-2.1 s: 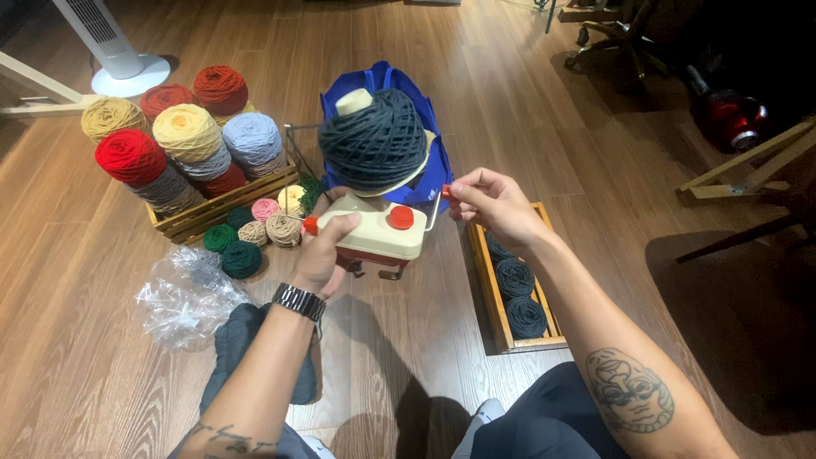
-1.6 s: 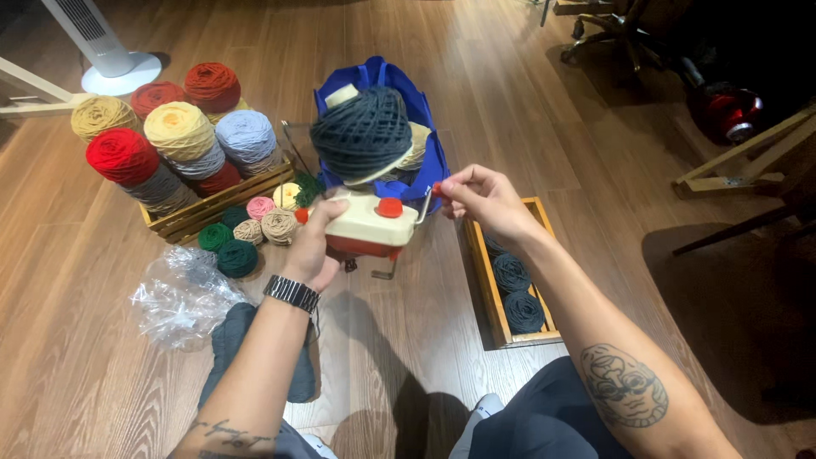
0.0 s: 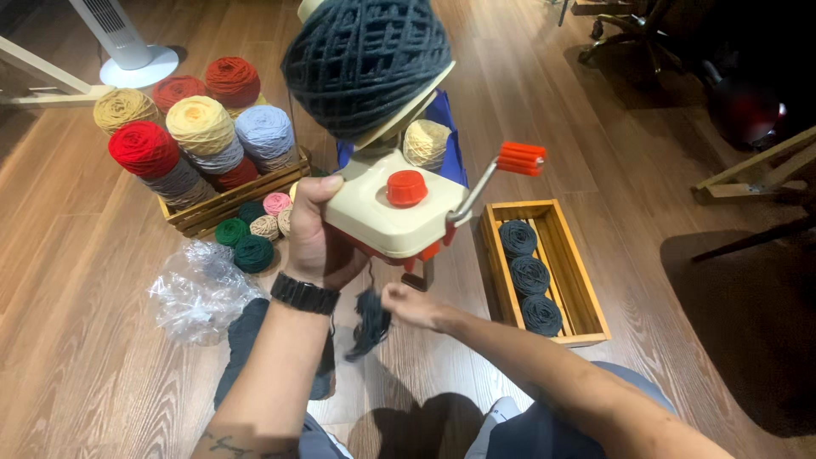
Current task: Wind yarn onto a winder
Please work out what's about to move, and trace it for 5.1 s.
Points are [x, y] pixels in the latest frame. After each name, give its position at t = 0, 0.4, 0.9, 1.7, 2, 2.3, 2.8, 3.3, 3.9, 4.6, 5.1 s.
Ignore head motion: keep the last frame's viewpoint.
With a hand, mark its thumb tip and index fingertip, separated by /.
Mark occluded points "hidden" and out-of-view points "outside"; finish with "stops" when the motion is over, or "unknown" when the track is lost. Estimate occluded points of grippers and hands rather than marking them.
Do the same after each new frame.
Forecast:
cream and red yarn winder with dark teal yarn cake: [383, 150] [316, 154] [340, 166] [290, 152] [252, 147] [212, 145] [230, 147] [244, 149] [230, 148] [246, 148] [253, 151]
tangled clump of dark teal yarn: [370, 319] [404, 243] [420, 233] [442, 236] [462, 235] [456, 241] [465, 242] [474, 191] [484, 227] [482, 236] [470, 239]
left hand: [343, 177]/[380, 164] [286, 181]/[322, 159] [317, 191]/[345, 171] [267, 181]/[296, 158] [227, 177]/[257, 151] [192, 178]/[222, 146] [207, 177]/[233, 153] [219, 180]/[243, 158] [211, 178]/[239, 154] [223, 180]/[251, 163] [234, 174]/[258, 162]
right hand: [380, 301]/[381, 306] [408, 203]/[396, 214] [409, 217]/[397, 204] [430, 233]/[430, 195] [461, 232]/[453, 208] [465, 248]/[452, 217] [463, 242]/[446, 228] [476, 141]/[482, 147] [480, 240]/[478, 200] [472, 211]/[463, 203] [465, 242]/[457, 222]

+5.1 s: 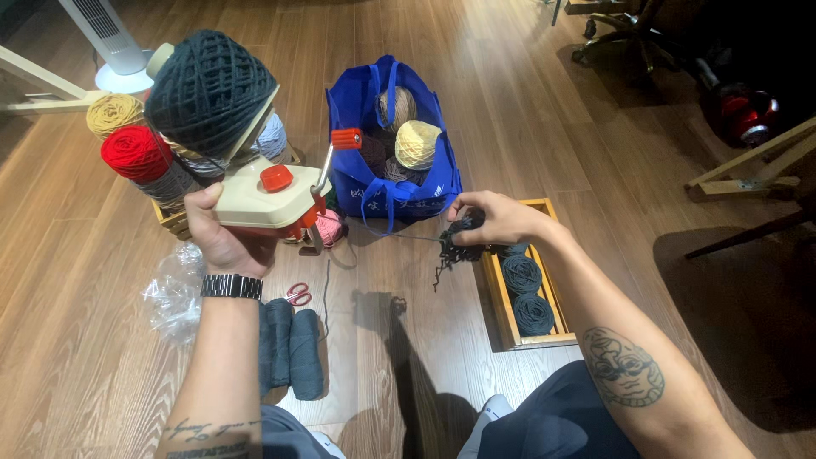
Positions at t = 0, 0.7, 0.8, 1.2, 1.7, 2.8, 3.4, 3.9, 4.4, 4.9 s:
cream and red yarn winder with dark teal yarn cake: [242, 156] [241, 154] [244, 154] [244, 156] [255, 159] [259, 162] [246, 159] [212, 155] [255, 158] [237, 156]
tangled clump of dark teal yarn: [462, 240] [466, 250] [467, 248] [473, 258] [480, 265] [473, 263] [483, 250] [476, 269] [444, 259] [445, 321]
left hand: [223, 179]/[248, 166] [221, 177]/[249, 162] [220, 181]/[248, 163] [222, 181]/[250, 162] [231, 178]/[257, 162] [230, 184]/[254, 158] [221, 177]/[248, 156] [191, 186]/[215, 164] [233, 185]/[257, 171] [212, 186]/[237, 169]
right hand: [457, 243]/[449, 223] [457, 240]/[448, 234] [456, 244]/[451, 239] [455, 224]/[463, 243] [437, 232]/[444, 247] [480, 244]/[462, 238] [500, 243]/[486, 232] [477, 240]/[478, 247] [438, 213]/[438, 224] [458, 261]/[453, 252]

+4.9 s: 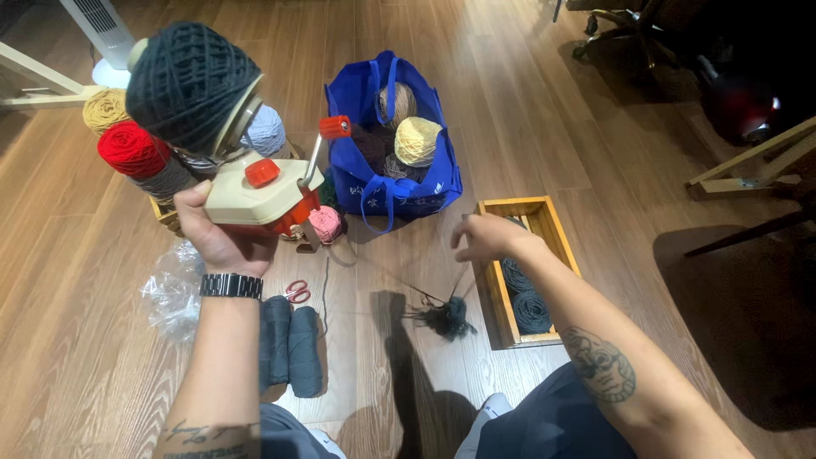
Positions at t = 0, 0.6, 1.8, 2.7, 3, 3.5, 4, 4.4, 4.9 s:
cream and red yarn winder with dark teal yarn cake: [235, 150] [265, 130] [231, 135] [380, 170] [368, 158] [354, 172] [369, 172] [342, 164] [342, 171]
tangled clump of dark teal yarn: [445, 317] [433, 286] stops
left hand: [210, 180]/[235, 164] [239, 165]/[269, 142] [208, 174]/[242, 147] [348, 183]/[379, 181] [331, 181]/[365, 168] [340, 185]/[359, 183] [349, 195]/[352, 187] [323, 188]/[327, 180] [327, 191]/[330, 188]
right hand: [458, 257]/[453, 249] [376, 293]/[366, 229] [438, 172]/[448, 186] [433, 142]/[419, 141] [463, 185]/[446, 173] [444, 149]/[435, 177] [444, 161]/[442, 163] [412, 251]/[406, 237] [422, 237]/[415, 220]

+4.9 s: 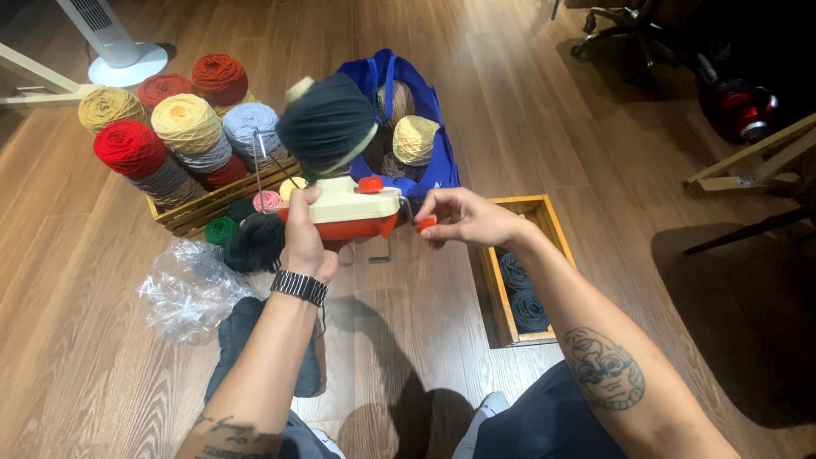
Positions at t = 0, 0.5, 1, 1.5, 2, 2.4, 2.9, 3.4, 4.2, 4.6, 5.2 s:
cream and red yarn winder with dark teal yarn cake: [339, 171] [339, 165] [385, 199] [359, 190] [365, 201] [382, 212] [387, 219] [359, 216] [333, 230] [335, 235] [361, 242]
tangled clump of dark teal yarn: [260, 240] [310, 239] [361, 238] [415, 237] [424, 240] [424, 250] [421, 255] [418, 247] [403, 259] [406, 263] [426, 252]
left hand: [324, 191]/[327, 188] [307, 188]/[338, 185] [346, 204]/[378, 208] [327, 189]/[377, 199] [325, 207]/[372, 201] [339, 210]/[379, 225] [343, 213]/[369, 230] [317, 219]/[360, 214] [316, 224]/[364, 207] [315, 226]/[362, 209] [322, 230]/[368, 212]
right hand: [420, 237]/[413, 219] [450, 177]/[437, 168] [379, 254]/[359, 234] [411, 225]/[407, 213] [423, 203]/[420, 204] [418, 217]/[414, 200] [430, 203]/[427, 206] [428, 198]/[423, 208] [414, 221]/[395, 214] [422, 221]/[406, 226] [445, 176]/[441, 183]

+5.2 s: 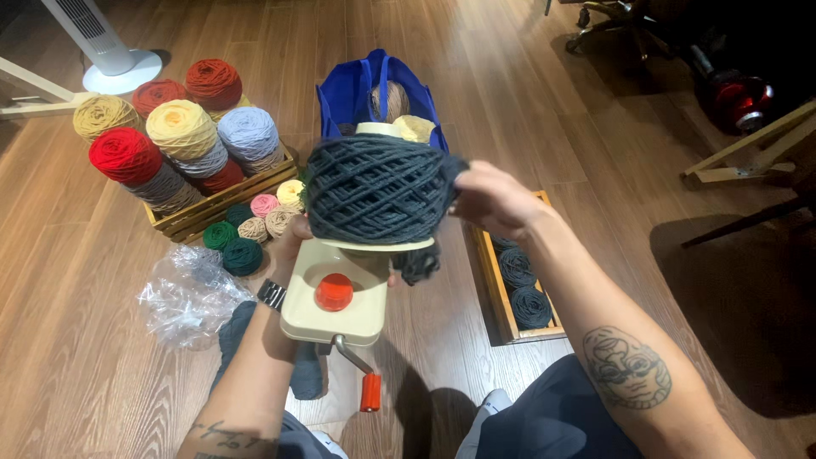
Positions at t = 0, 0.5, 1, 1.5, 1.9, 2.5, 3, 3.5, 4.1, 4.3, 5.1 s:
cream and red yarn winder with dark teal yarn cake: [357, 242] [307, 211] [258, 175] [210, 159] [187, 158] [301, 157] [318, 164] [327, 161] [349, 173] [349, 177] [365, 185]
tangled clump of dark teal yarn: [423, 250] [495, 163] [492, 197] [482, 208] [469, 245] [406, 283] [406, 283] [406, 283] [406, 283] [400, 281] [377, 271]
left hand: [317, 230]/[363, 212] [269, 214]/[330, 185] [236, 193]/[289, 165] [194, 182]/[244, 157] [166, 201]/[232, 167] [268, 189]/[300, 170] [291, 189]/[304, 182] [319, 186]/[321, 172] [335, 205]/[330, 191] [328, 202]/[320, 180] [347, 205]/[341, 197]
right hand: [440, 174]/[436, 181] [513, 137]/[515, 155] [497, 170]/[498, 179] [494, 177]/[487, 191] [495, 230]/[497, 226] [428, 160]/[409, 179] [409, 220]/[407, 207] [421, 194]/[422, 184] [415, 198]/[411, 195] [413, 221]/[411, 212] [402, 239]/[406, 192]

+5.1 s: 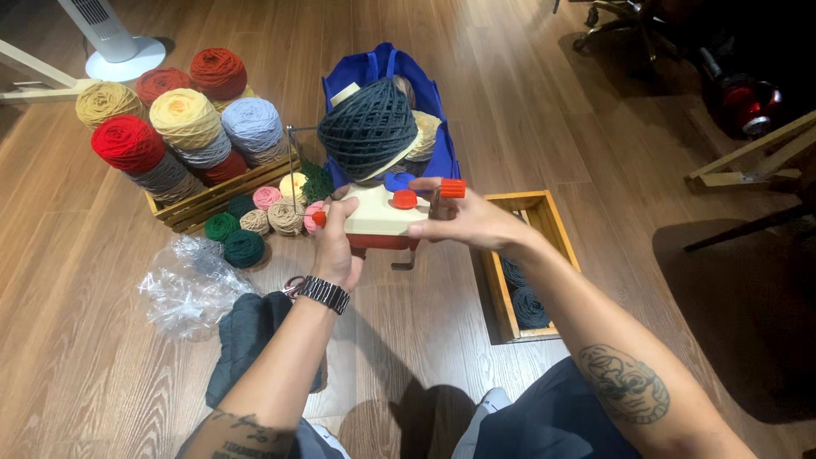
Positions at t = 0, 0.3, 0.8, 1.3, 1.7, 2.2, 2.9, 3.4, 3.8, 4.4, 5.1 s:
cream and red yarn winder with dark teal yarn cake: [372, 179] [374, 177] [367, 178] [349, 186] [333, 191] [347, 191] [344, 198] [329, 178] [326, 185] [351, 205] [369, 220]
tangled clump of dark teal yarn: [382, 265] [373, 261] [396, 240] [420, 218] [416, 213] [422, 213] [418, 230] [392, 240] [405, 230] [421, 235] [424, 258]
left hand: [353, 198]/[347, 190] [345, 193]/[359, 186] [330, 193]/[362, 185] [327, 207]/[399, 209] [310, 198]/[388, 190] [318, 201]/[393, 185] [314, 210]/[387, 198] [306, 201]/[373, 190] [308, 203]/[373, 189] [314, 210]/[378, 196] [327, 215]/[377, 195]
right hand: [409, 234]/[413, 186] [430, 279]/[402, 192] [401, 240]/[391, 218] [431, 196]/[408, 200] [449, 175]/[439, 184] [437, 186]/[442, 195] [429, 204]/[424, 207] [395, 232]/[398, 207] [423, 198]/[417, 192] [443, 178]/[433, 161] [414, 202]/[403, 193]

